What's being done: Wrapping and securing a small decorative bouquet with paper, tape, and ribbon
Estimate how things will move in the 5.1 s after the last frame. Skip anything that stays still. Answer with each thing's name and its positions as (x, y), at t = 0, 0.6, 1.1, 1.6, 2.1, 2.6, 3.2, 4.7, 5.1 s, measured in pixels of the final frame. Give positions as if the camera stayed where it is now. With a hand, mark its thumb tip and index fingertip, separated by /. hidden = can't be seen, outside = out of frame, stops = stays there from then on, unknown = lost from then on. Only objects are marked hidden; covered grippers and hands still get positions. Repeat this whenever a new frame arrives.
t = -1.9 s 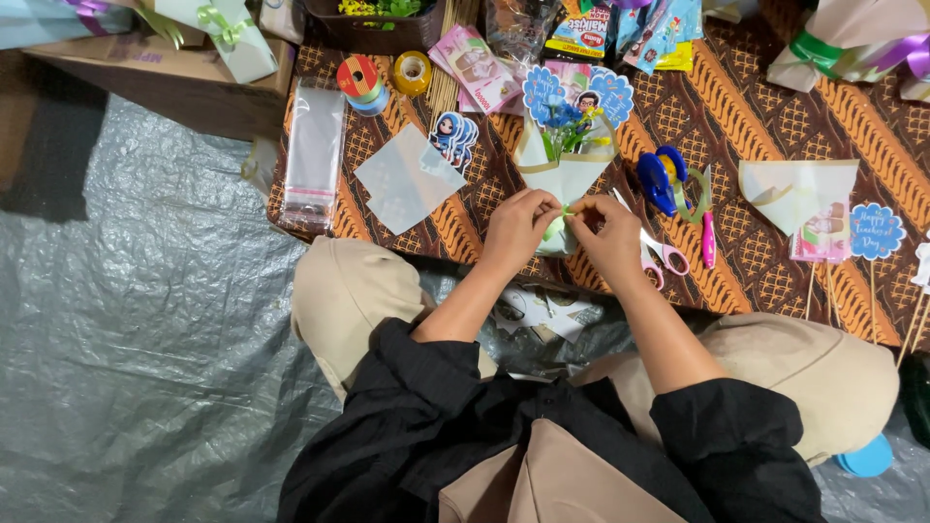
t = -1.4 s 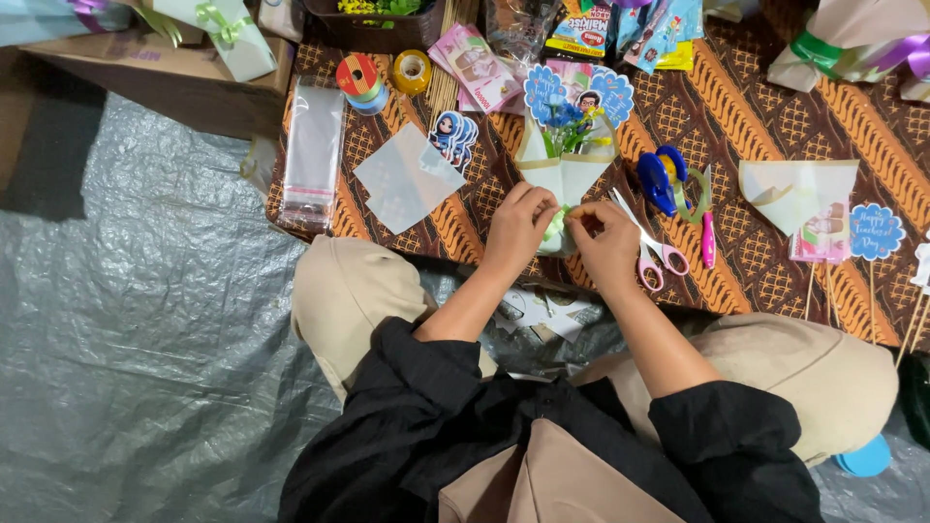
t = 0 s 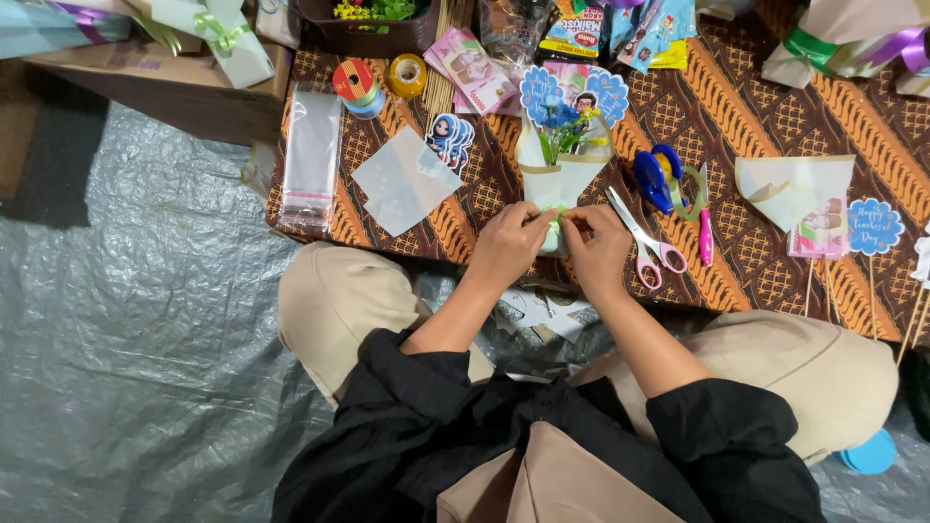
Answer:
blue tape dispenser: (655, 177) (655, 177) (655, 177) (655, 177) (655, 177) (655, 177) (655, 177) (618, 241) (610, 253)
curled strip of green ribbon: (690, 193) (690, 193) (690, 193) (690, 193) (690, 193) (690, 193) (695, 189) (763, 179) (763, 179)
left hand: (546, 222)/(554, 213) (542, 223)/(550, 213) (544, 226)/(549, 217) (542, 220)/(543, 219) (543, 221)/(545, 219) (544, 225)/(547, 218) (540, 236)/(551, 217) (570, 257)/(552, 217) (585, 270)/(556, 217)
right hand: (566, 215)/(565, 214) (565, 221)/(561, 217) (569, 219)/(561, 214) (566, 231)/(566, 223) (566, 231)/(566, 219) (587, 217)/(584, 208) (685, 216)/(698, 201) (649, 253)/(643, 233) (630, 253)/(628, 241)

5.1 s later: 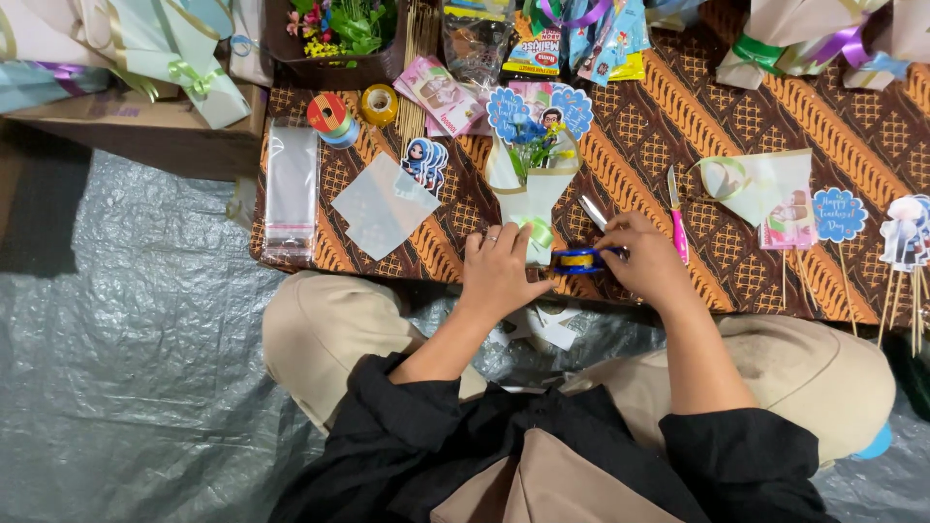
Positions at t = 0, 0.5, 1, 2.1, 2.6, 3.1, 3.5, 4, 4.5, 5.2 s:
blue tape dispenser: (584, 261) (581, 263) (576, 263) (586, 262) (581, 265) (580, 265) (581, 264) (587, 263) (593, 251) (608, 257)
left hand: (560, 280)/(527, 230) (571, 283)/(528, 231) (573, 277)/(530, 231) (570, 275)/(533, 230) (579, 270)/(533, 229) (581, 270)/(534, 229) (581, 267)/(534, 229) (583, 266)/(533, 230) (576, 272)/(532, 231) (574, 278)/(533, 231)
right hand: (604, 259)/(601, 248) (608, 269)/(605, 257) (600, 264)/(586, 265) (619, 266)/(617, 254) (609, 276)/(604, 264) (607, 272)/(606, 265) (605, 272)/(606, 265) (615, 273)/(616, 251) (633, 262)/(631, 244) (640, 252)/(642, 233)

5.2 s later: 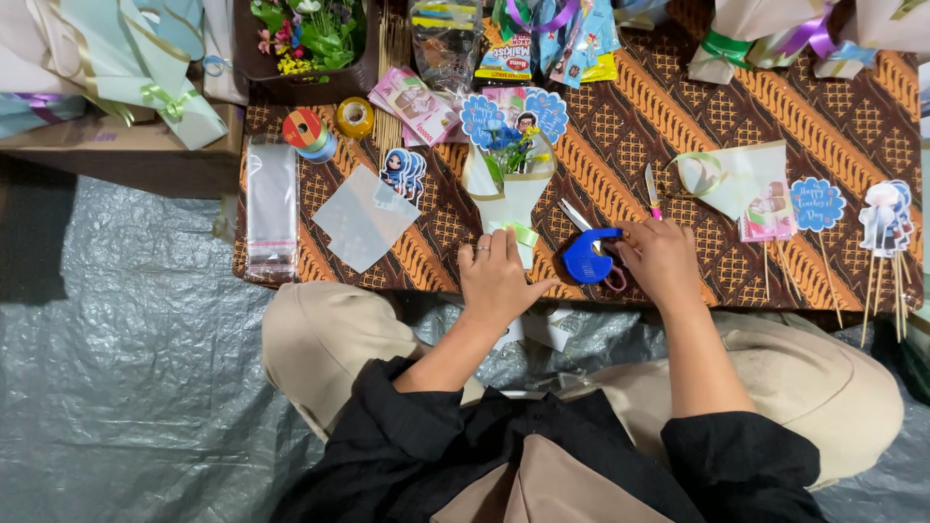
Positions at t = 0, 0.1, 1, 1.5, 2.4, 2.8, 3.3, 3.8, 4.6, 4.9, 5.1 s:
blue tape dispenser: (590, 256) (590, 257) (577, 278) (553, 275) (560, 275) (559, 277) (556, 277) (558, 277) (574, 252) (565, 249) (565, 249)
left hand: (555, 279)/(511, 234) (555, 280)/(511, 235) (577, 308)/(509, 235) (562, 300)/(512, 232) (559, 293)/(513, 243) (557, 291)/(514, 243) (556, 290)/(514, 245) (556, 289)/(513, 247) (514, 251)/(507, 235) (504, 246)/(504, 241) (500, 244)/(500, 243)
right hand: (622, 249)/(622, 230) (619, 247)/(621, 232) (596, 258)/(600, 260) (576, 267)/(576, 264) (578, 276)/(581, 271) (582, 272)/(584, 267) (579, 263)/(583, 258) (580, 260)/(580, 256) (601, 240)/(619, 229) (612, 227)/(619, 221) (573, 235)/(577, 230)

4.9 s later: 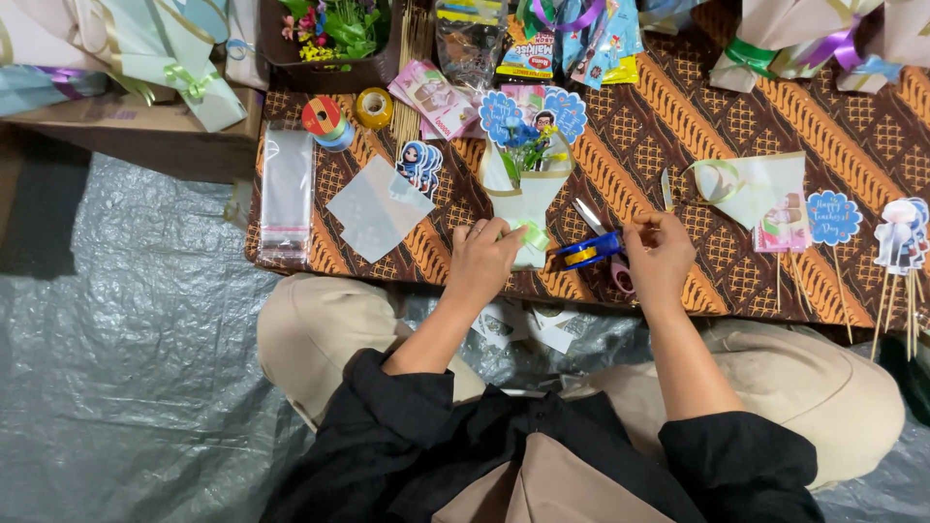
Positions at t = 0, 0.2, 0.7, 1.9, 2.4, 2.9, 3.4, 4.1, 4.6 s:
right hand: (631, 228)/(639, 222) (592, 234)/(597, 229) (539, 227)/(540, 217) (532, 226)/(537, 208) (538, 216)/(537, 203) (540, 213)/(537, 203) (537, 214)/(536, 205) (537, 218)/(538, 205) (537, 245)/(544, 221)

